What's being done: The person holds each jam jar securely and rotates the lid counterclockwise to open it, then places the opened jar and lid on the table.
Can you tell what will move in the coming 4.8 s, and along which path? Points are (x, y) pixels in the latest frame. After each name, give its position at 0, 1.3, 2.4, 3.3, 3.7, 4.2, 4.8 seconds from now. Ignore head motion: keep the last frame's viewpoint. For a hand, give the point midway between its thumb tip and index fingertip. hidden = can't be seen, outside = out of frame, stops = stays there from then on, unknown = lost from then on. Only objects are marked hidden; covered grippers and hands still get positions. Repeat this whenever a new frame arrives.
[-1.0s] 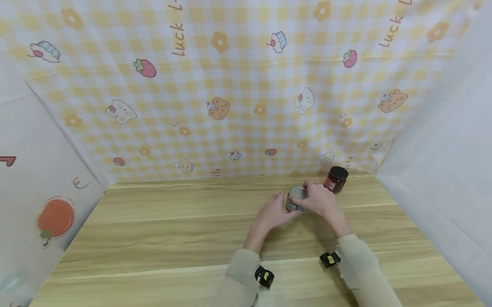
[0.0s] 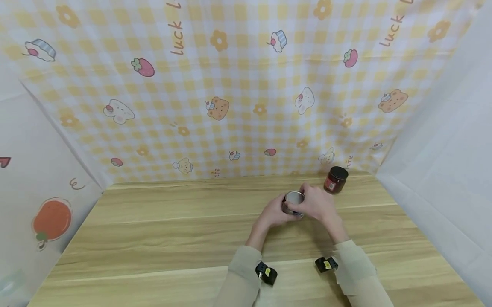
jam jar with white and blue label: (294, 206) (285, 197) (259, 200) (253, 209) (253, 210) (251, 213) (252, 220)
silver jar lid: (294, 198) (288, 191) (260, 193) (255, 202) (255, 204) (253, 207) (254, 212)
left hand: (295, 208) (288, 199) (262, 203) (255, 211) (256, 213) (254, 216) (255, 226)
right hand: (292, 201) (284, 192) (256, 197) (249, 205) (248, 206) (246, 210) (245, 215)

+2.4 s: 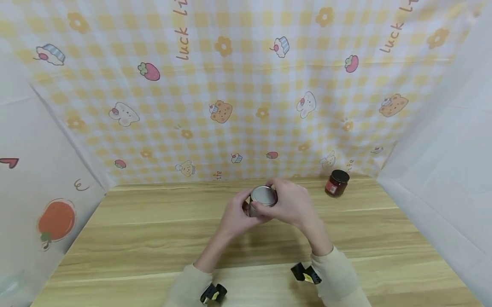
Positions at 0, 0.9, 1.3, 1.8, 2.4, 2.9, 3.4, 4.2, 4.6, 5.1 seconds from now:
jam jar with white and blue label: (261, 202) (256, 210) (255, 211) (254, 214) (255, 221) (254, 232) (250, 243) (254, 222) (254, 209) (253, 209)
silver jar lid: (263, 195) (258, 204) (258, 205) (256, 208) (257, 213) (255, 219) (250, 229) (255, 208) (257, 199) (258, 200)
left hand: (264, 205) (258, 213) (259, 215) (257, 218) (258, 228) (254, 236) (247, 246) (258, 222) (257, 210) (255, 209)
right hand: (258, 199) (251, 206) (251, 207) (249, 211) (248, 216) (247, 223) (243, 231) (251, 206) (252, 200) (251, 201)

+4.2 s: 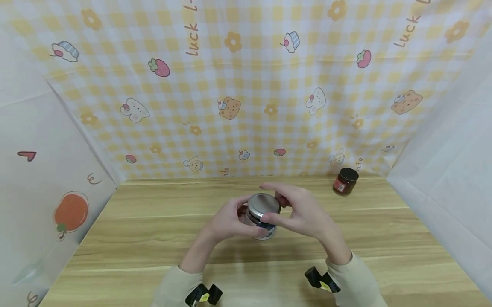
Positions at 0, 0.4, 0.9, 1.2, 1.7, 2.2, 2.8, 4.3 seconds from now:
jam jar with white and blue label: (261, 218) (262, 205) (261, 206) (261, 206) (262, 208) (262, 212) (262, 216) (247, 204)
silver jar lid: (263, 205) (265, 196) (266, 197) (267, 197) (268, 200) (267, 204) (267, 205) (271, 191)
left hand: (265, 219) (264, 207) (262, 206) (263, 206) (266, 208) (267, 215) (267, 219) (251, 205)
right hand: (259, 203) (260, 196) (259, 198) (260, 200) (262, 202) (261, 206) (261, 208) (266, 193)

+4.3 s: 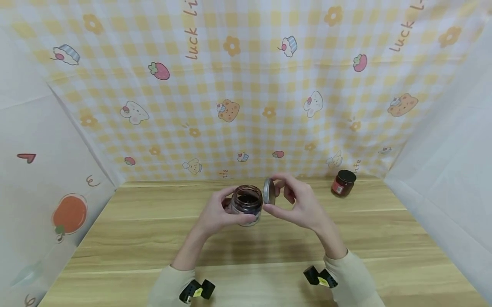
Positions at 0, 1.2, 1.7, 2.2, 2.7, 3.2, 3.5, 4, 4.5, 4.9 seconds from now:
jam jar with white and blue label: (246, 206) (224, 202) (214, 203) (204, 204) (197, 204) (193, 204) (191, 204) (188, 203) (183, 201) (177, 198)
silver jar lid: (269, 192) (252, 194) (246, 196) (235, 198) (228, 202) (222, 203) (219, 203) (212, 204) (208, 203) (204, 201)
left hand: (250, 206) (226, 201) (214, 202) (203, 203) (194, 202) (191, 203) (189, 202) (184, 203) (181, 202) (176, 200)
right hand: (264, 194) (248, 195) (241, 198) (230, 201) (223, 204) (217, 206) (215, 206) (209, 208) (205, 208) (201, 204)

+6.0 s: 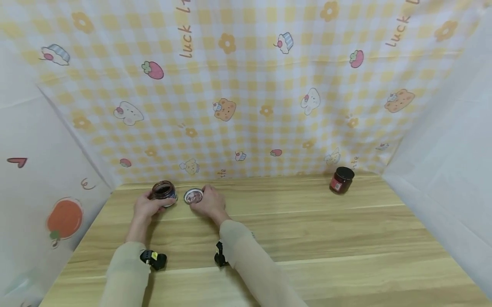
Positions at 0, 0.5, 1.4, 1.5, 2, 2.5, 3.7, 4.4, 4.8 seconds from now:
left hand: (160, 195) (162, 195) (160, 195) (158, 196) (154, 201) (157, 207) (193, 207) (209, 198) (219, 196)
right hand: (193, 200) (195, 199) (197, 199) (197, 201) (198, 203) (203, 207) (210, 202) (227, 195) (236, 193)

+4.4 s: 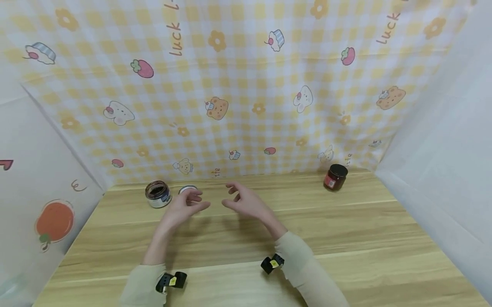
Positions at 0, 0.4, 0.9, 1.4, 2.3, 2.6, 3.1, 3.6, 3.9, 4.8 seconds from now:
left hand: (202, 198) (213, 195) (219, 193) (226, 193) (242, 192) (247, 192) (257, 193) (263, 195) (266, 196) (281, 197)
right hand: (220, 194) (229, 193) (247, 185) (265, 179) (296, 164) (306, 162) (317, 162) (332, 164) (336, 167) (332, 174)

